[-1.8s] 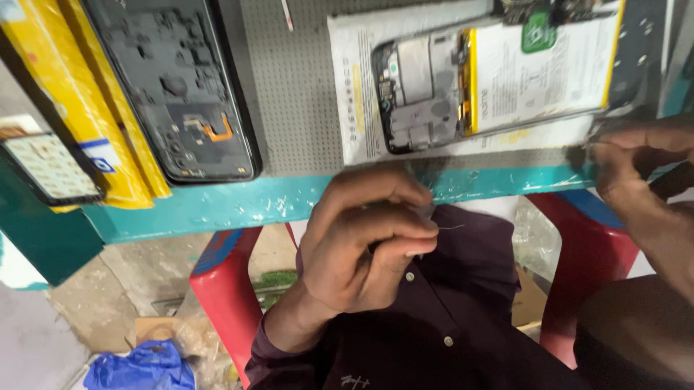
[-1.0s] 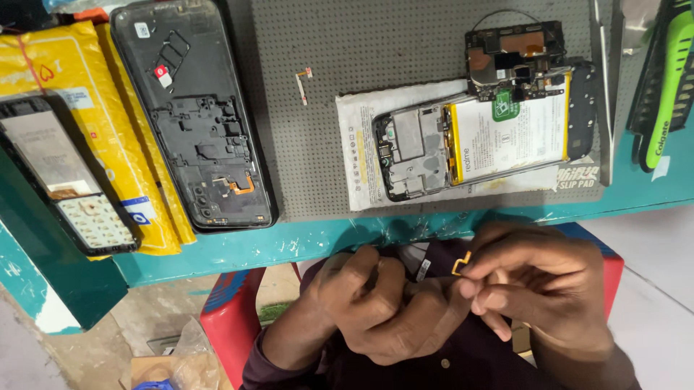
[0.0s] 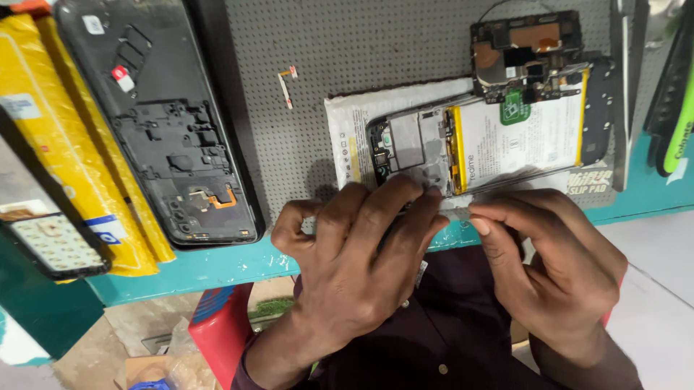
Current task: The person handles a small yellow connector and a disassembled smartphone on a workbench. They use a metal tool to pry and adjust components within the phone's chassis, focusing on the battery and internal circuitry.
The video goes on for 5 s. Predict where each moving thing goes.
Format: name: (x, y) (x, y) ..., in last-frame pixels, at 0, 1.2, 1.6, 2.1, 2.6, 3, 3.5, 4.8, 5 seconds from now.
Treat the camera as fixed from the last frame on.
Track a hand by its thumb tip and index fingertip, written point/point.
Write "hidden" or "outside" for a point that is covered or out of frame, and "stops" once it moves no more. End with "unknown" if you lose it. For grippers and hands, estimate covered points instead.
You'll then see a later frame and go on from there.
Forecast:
opened smartphone chassis with battery and circuit board: (493, 143) (489, 133) stops
small yellow flex connector: (461, 213) (449, 191) stops
left hand: (438, 222)/(425, 190) (446, 185)/(428, 165) (440, 183)/(426, 169) (438, 194)/(429, 181) (445, 207)/(428, 186) (444, 188)/(424, 176) (445, 188)/(427, 173) (446, 184)/(428, 179) (445, 191)/(430, 179)
right hand: (475, 211)/(487, 200) (454, 199)/(475, 182) (459, 198)/(481, 184) (462, 200)/(485, 188) (463, 198)/(482, 186) (464, 204)/(481, 180) (463, 197)/(475, 180) (470, 200)/(479, 184) (468, 200)/(478, 191)

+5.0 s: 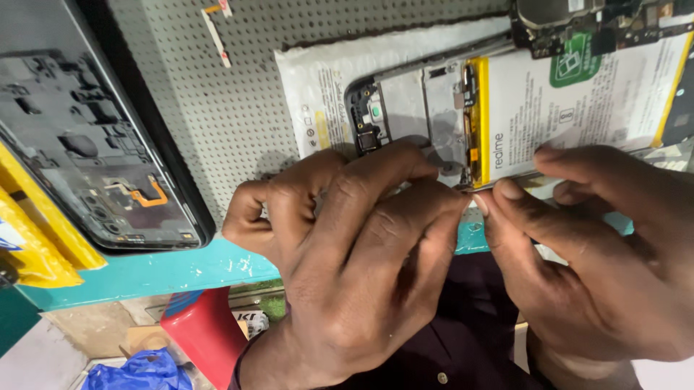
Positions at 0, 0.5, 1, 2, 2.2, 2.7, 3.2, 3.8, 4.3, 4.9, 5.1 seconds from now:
opened smartphone chassis with battery and circuit board: (523, 115) (531, 107) (542, 91) (535, 86) (535, 91) (538, 104) (531, 118) (530, 119) (536, 109) (541, 101) (539, 99)
small yellow flex connector: (473, 197) (477, 187) (480, 176) hidden hidden hidden hidden hidden hidden hidden hidden
left hand: (466, 198)/(447, 185) (455, 195)/(457, 168) (451, 199)/(455, 150) (440, 191)/(455, 164) (443, 212)/(441, 186) (458, 202)/(465, 171) (456, 216)/(456, 190) (452, 221)/(456, 197) (444, 208)/(459, 181) (432, 204)/(426, 164) (429, 186)/(425, 154)
right hand: (493, 200)/(508, 190) (500, 186)/(516, 181) (490, 191)/(516, 187) (485, 195)/(506, 202) (494, 186)/(511, 183) (490, 179)/(516, 186) (487, 190)/(514, 193) (487, 195)/(513, 194) (486, 192)/(515, 177) (498, 186)/(514, 174) (499, 191)/(513, 177)

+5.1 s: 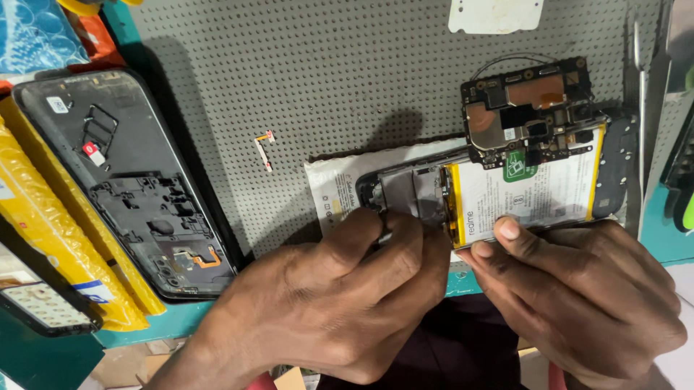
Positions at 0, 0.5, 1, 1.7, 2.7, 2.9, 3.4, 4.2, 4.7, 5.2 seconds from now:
opened smartphone chassis with battery and circuit board: (496, 198) (500, 201) (500, 218) (488, 164) (490, 133) (484, 134) (476, 137) (484, 134) (492, 135) (487, 132)
left hand: (411, 268)/(407, 243) (369, 270)/(372, 252) (437, 249)/(476, 209) (446, 276)/(451, 220) (471, 235)/(487, 193) (478, 242)/(479, 195) (482, 234)/(483, 195) (464, 226)/(464, 211) (435, 237)/(451, 221) (480, 265)/(472, 210)
right hand: (475, 261)/(483, 254) (478, 269)/(482, 256) (474, 270)/(486, 258) (514, 224)/(518, 208) (484, 249)/(509, 230) (485, 241)/(504, 228) (491, 236)/(502, 236) (501, 235)/(510, 227) (505, 241)/(515, 232) (500, 247)/(524, 241)

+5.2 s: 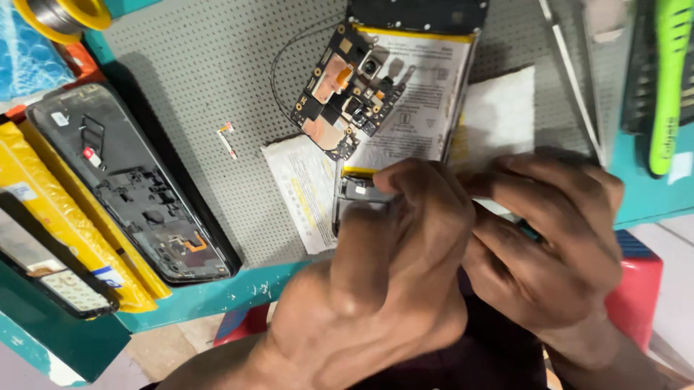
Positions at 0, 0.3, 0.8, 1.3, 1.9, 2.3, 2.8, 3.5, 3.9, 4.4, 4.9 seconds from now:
opened smartphone chassis with battery and circuit board: (403, 108) (404, 126) (411, 166) (400, 147) (405, 127) (407, 127) (409, 129) (408, 126) (402, 127) (396, 127) (391, 136)
metal tweezers: (577, 76) (577, 76) outside (593, 326) (557, 314) (561, 314) (563, 312) (557, 311) (559, 310) (553, 309) (551, 313)
left hand: (413, 234)/(400, 183) (401, 207)/(378, 244) (389, 234)/(373, 236) (390, 227)/(376, 214) (379, 222)/(373, 222) (376, 228)/(355, 237) (371, 228)/(354, 238) (368, 226)/(356, 233) (365, 220)/(356, 230) (369, 219)/(349, 236) (368, 215)/(342, 239)
right hand: (458, 221)/(474, 212) (559, 161)/(595, 134) outside (507, 291)/(530, 257) (481, 235)/(498, 230) (479, 233)/(497, 226) (479, 236)/(499, 228) (477, 237)/(499, 230) (475, 241)/(501, 232) (470, 237)/(495, 228) (467, 237)/(496, 232)

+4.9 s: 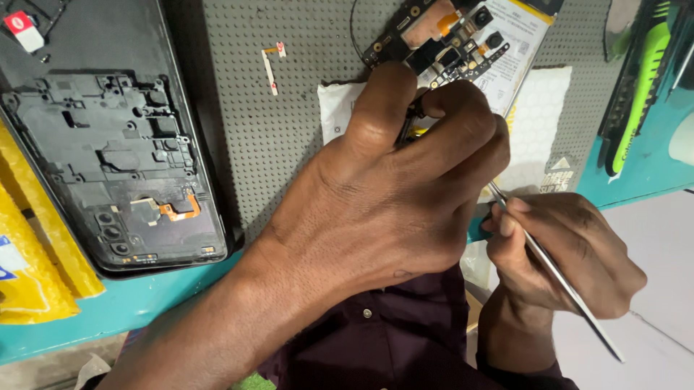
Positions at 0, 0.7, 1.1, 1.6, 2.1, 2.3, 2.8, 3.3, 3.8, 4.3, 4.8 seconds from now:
metal tweezers: (556, 271) (567, 269) (568, 269) (558, 267) (559, 267) (558, 268) (562, 269) (560, 271) (566, 274) (570, 278) (591, 197)
left hand: (431, 164)/(389, 193) (424, 171)/(389, 187) (436, 173)/(392, 196) (435, 182)/(428, 175) (435, 177)/(418, 175) (434, 179)/(423, 174) (431, 172)/(434, 157) (432, 167)/(428, 154) (422, 172)/(413, 162) (425, 172)/(398, 182) (451, 161)/(438, 167)
right hand: (504, 198)/(524, 196) (515, 210)/(535, 202) (516, 204)/(533, 200) (503, 199)/(521, 194) (503, 194)/(520, 193) (504, 198)/(522, 195) (507, 199)/(527, 197) (504, 203)/(524, 201) (511, 203)/(526, 203) (517, 201)/(533, 206) (548, 164)/(583, 155)

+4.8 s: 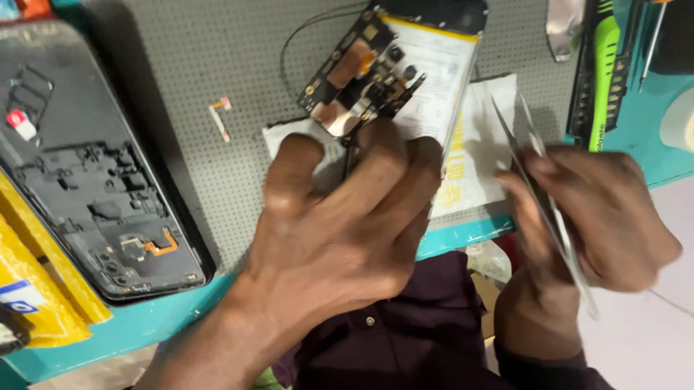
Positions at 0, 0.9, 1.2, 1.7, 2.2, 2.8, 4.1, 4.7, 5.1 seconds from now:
opened smartphone chassis with battery and circuit board: (412, 103) (419, 84) (419, 86) (422, 80) (418, 83) (417, 84) (439, 119) (435, 167) (433, 184)
metal tweezers: (548, 204) (518, 83) (523, 64) (561, 40) stops
left hand: (393, 188)/(386, 194) (435, 186)/(429, 166) (438, 173)/(430, 162) (438, 165)/(446, 151) (449, 155)/(441, 147) (447, 165)/(443, 147) (434, 229)/(438, 181) (389, 256)/(431, 211) (401, 255)/(415, 224)
right hand: (502, 174)/(535, 163) (466, 189)/(498, 161) (504, 159)/(510, 144) (463, 192)/(465, 180) (459, 193)/(457, 168) (461, 186)/(464, 174) (501, 186)/(503, 73) (464, 212)/(476, 133) (476, 230)/(502, 134)

